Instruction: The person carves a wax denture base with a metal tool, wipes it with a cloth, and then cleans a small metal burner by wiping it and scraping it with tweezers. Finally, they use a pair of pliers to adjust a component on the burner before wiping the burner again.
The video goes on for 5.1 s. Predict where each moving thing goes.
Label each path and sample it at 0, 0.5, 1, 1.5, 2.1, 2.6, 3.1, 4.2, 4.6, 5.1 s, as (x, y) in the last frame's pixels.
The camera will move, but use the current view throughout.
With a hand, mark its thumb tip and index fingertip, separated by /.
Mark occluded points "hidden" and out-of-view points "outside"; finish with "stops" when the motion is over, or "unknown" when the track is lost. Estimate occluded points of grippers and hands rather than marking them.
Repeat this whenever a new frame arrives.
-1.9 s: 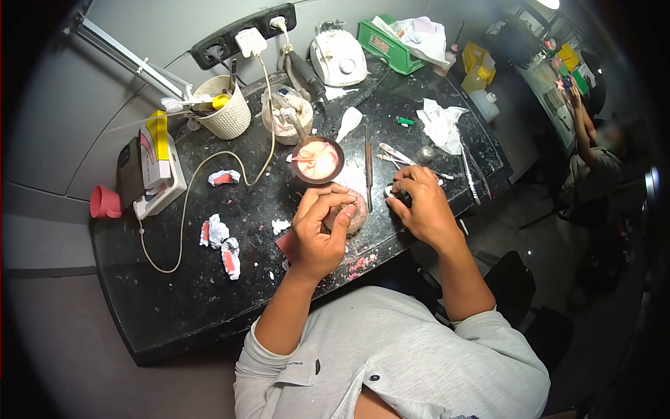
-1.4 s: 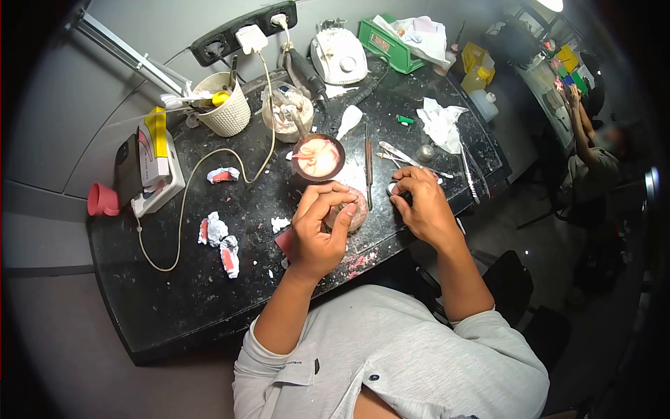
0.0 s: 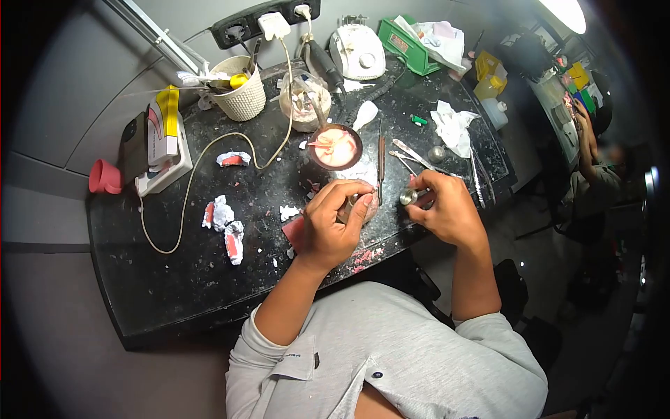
round metal burner cap: (408, 197) (409, 183) (390, 186) (386, 194) (386, 193) (385, 196) (383, 185) (316, 200) (297, 203) (318, 206)
small metal wick tube: hidden hidden hidden hidden hidden hidden (367, 192) (355, 194) (341, 193) (332, 202)
left hand: (367, 195)/(365, 189) (369, 197)/(368, 189) (371, 196)/(369, 192) (378, 201)/(375, 195) (379, 203)/(376, 196) (378, 203)/(374, 199) (365, 193)/(357, 167) (314, 204)/(304, 193) (279, 201)/(305, 184) (304, 204)/(318, 187)
right hand: (413, 202)/(416, 186) (408, 191)/(409, 173) (393, 197)/(383, 172) (383, 207)/(374, 181) (385, 203)/(374, 181) (386, 206)/(373, 183) (387, 194)/(376, 170) (363, 194)/(362, 182) (354, 198)/(353, 187) (347, 212)/(340, 198)

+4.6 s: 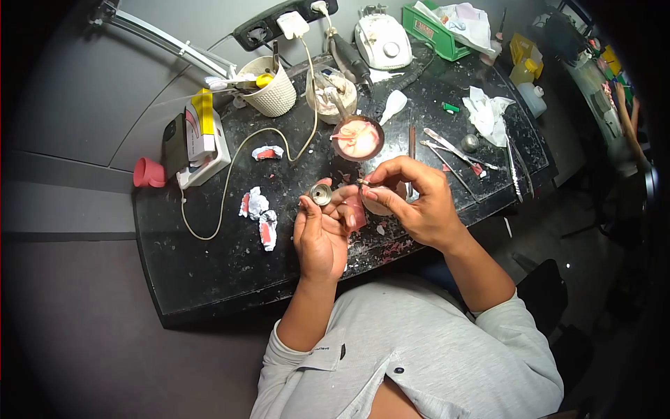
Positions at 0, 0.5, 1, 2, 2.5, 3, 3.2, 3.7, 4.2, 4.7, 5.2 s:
round metal burner cap: (321, 194) (342, 196) stops
small metal wick tube: (361, 183) (352, 193) (348, 197) (349, 198) (350, 197) (352, 195) hidden hidden hidden hidden hidden
left hand: (302, 192)/(330, 175) (327, 194)/(343, 178) (328, 193)/(345, 179) (332, 193)/(349, 179) (334, 194)/(350, 180) (330, 191)/(348, 177) (331, 194)/(349, 179) (330, 194)/(349, 180) (330, 192)/(348, 178) (331, 195)/(348, 180) (338, 193)/(345, 178)
right hand: (374, 189)/(373, 178) (368, 202)/(360, 189) (364, 208)/(355, 195) (364, 205)/(356, 190) (362, 203)/(362, 192) (360, 203)/(363, 192) (361, 205)/(361, 190) (360, 204)/(363, 193) (354, 206)/(361, 197) (353, 209)/(361, 200) (349, 209)/(358, 196)

